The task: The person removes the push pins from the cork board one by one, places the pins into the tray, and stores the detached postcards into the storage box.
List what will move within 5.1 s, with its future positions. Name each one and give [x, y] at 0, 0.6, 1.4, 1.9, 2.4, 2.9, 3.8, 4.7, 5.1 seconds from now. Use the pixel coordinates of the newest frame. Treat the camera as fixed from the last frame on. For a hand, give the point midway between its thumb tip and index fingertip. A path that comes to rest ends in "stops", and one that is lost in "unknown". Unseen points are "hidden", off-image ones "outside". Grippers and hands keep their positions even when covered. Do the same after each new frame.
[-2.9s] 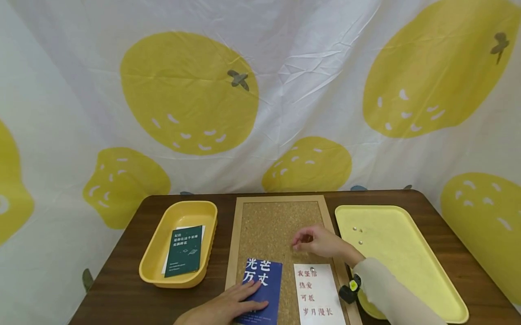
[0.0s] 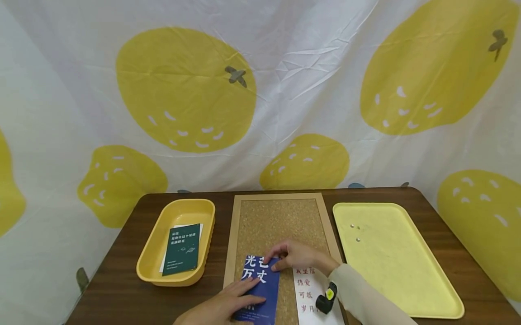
blue postcard with white Chinese characters: [257, 289] [259, 289] [259, 288] [258, 289] [259, 288] [259, 287] [259, 285] [257, 268] [249, 260]
left hand: [263, 303] [239, 274] [196, 251] [175, 244] [165, 241] stops
right hand: [270, 260] [271, 259] [271, 258] [271, 258] [271, 258] [271, 258] [272, 254] [270, 239] [264, 231]

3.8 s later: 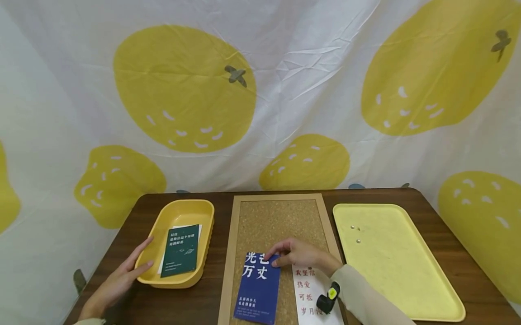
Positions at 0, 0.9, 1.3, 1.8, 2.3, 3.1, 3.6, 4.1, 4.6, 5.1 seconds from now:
blue postcard with white Chinese characters: [259, 287] [257, 270] [249, 262] [238, 254] [221, 244] [200, 233] [186, 237] [175, 242] [174, 247] [175, 247]
right hand: [271, 256] [270, 241] [264, 232] [253, 227] [239, 217] [221, 210] [206, 215] [195, 221] [190, 226] [190, 226]

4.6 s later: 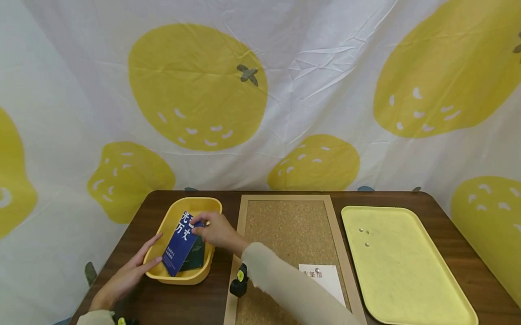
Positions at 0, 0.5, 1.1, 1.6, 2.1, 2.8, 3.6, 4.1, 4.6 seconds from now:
right hand: [198, 224] [198, 224] [199, 222] [202, 220] [207, 217] [215, 219] [239, 230] [258, 235] [280, 240]

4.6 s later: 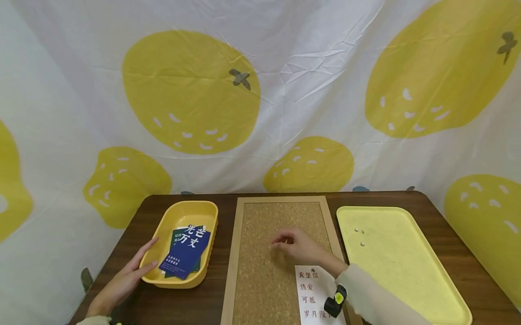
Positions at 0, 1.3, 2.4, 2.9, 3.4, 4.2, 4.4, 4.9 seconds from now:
left hand: [169, 243] [169, 243] [169, 242] [167, 236] [190, 233] [240, 249] [246, 254] [272, 279]
right hand: [276, 241] [311, 263] stops

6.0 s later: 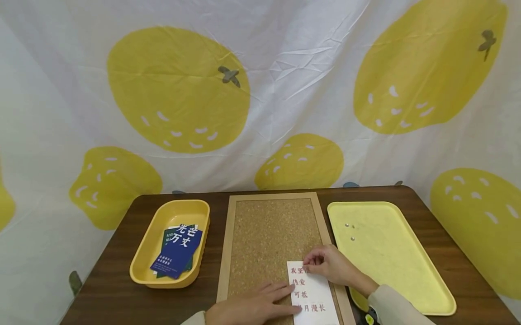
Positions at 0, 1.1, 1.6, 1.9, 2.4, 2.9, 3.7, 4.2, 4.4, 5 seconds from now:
silver push pin: [305, 266] [305, 266] [305, 266] [305, 265] [305, 260] [306, 256] [316, 241] [327, 235] [333, 233] [342, 231]
right hand: [304, 261] [305, 262] [305, 262] [306, 259] [305, 255] [308, 252] [318, 238] [327, 232] [332, 230] [340, 227]

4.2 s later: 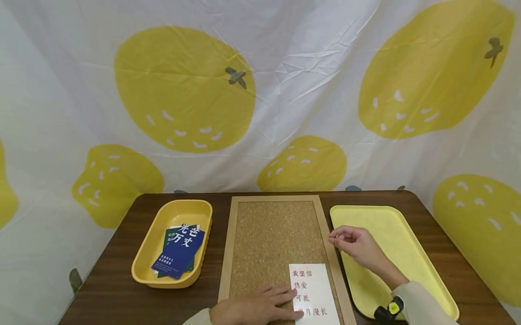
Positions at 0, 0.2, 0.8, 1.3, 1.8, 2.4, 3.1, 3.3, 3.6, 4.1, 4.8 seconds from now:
silver push pin: [330, 238] [335, 236] [344, 234] [353, 235] [352, 236] [352, 237] hidden hidden hidden [351, 239] [351, 239]
right hand: [330, 235] [335, 233] [342, 230] [350, 229] [349, 231] [350, 229] [346, 227] [339, 230] [326, 240] [312, 260] [312, 262]

